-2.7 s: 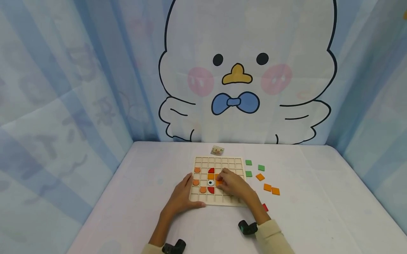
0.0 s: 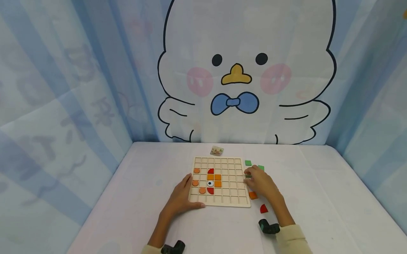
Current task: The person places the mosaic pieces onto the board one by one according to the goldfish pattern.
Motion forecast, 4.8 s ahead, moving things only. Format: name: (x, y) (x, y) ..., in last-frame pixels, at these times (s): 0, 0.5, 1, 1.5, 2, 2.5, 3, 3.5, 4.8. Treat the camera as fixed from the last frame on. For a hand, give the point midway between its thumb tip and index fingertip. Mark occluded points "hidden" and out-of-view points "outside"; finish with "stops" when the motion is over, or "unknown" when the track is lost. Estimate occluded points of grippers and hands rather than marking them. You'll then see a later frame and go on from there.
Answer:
orange square tile: (259, 177) (259, 177) (260, 178) (256, 176) (240, 183) (227, 189) (220, 191) stops
right hand: (245, 176) (259, 177) (260, 179) (255, 178) (239, 183) (227, 189) (219, 191) (218, 191) (224, 186)

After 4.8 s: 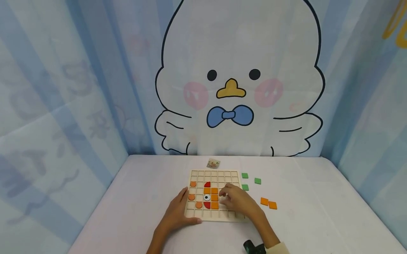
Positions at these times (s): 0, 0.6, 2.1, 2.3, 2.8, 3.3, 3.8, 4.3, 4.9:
orange square tile: (250, 208) (250, 208) (249, 204) (249, 202) (243, 197) (232, 193) (225, 191) (222, 190) (222, 191)
right hand: (221, 198) (241, 196) (249, 203) (249, 202) (243, 197) (232, 193) (225, 191) (222, 191) (222, 190)

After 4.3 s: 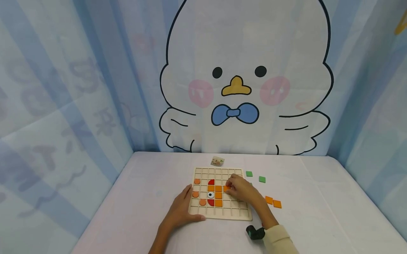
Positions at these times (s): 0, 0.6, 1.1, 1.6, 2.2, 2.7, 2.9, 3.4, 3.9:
right hand: (227, 189) (226, 188) (226, 188) (226, 188) (235, 188) (252, 188) (258, 190) (267, 198) (267, 198)

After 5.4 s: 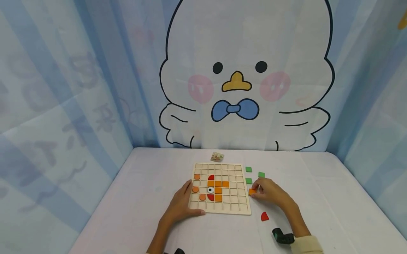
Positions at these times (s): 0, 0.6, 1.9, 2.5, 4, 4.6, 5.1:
orange square tile: (252, 192) (249, 190) (226, 190) stops
right hand: (253, 192) (249, 190) (226, 190) (226, 190) (251, 189) (268, 194) (273, 199)

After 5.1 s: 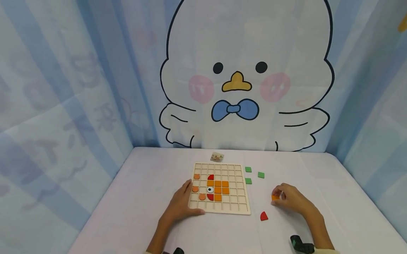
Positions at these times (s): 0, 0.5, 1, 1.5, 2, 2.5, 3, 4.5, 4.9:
orange square tile: (275, 198) (273, 198) (269, 197) (255, 194) (240, 193) (231, 193) (226, 197) stops
right hand: (272, 199) (271, 198) (268, 197) (255, 194) (240, 193) (230, 194) (226, 197) (227, 194) (241, 183)

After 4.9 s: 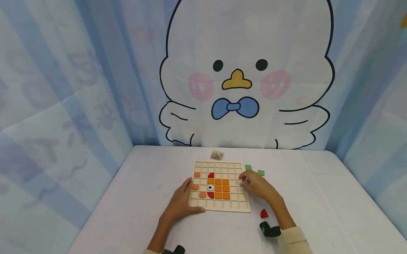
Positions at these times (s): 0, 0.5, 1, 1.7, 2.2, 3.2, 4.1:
green square tile: (249, 179) (249, 179) (249, 179) (243, 172) (234, 171) stops
right hand: (241, 181) (249, 179) (250, 179) (244, 172) (235, 170) (232, 169) (242, 163)

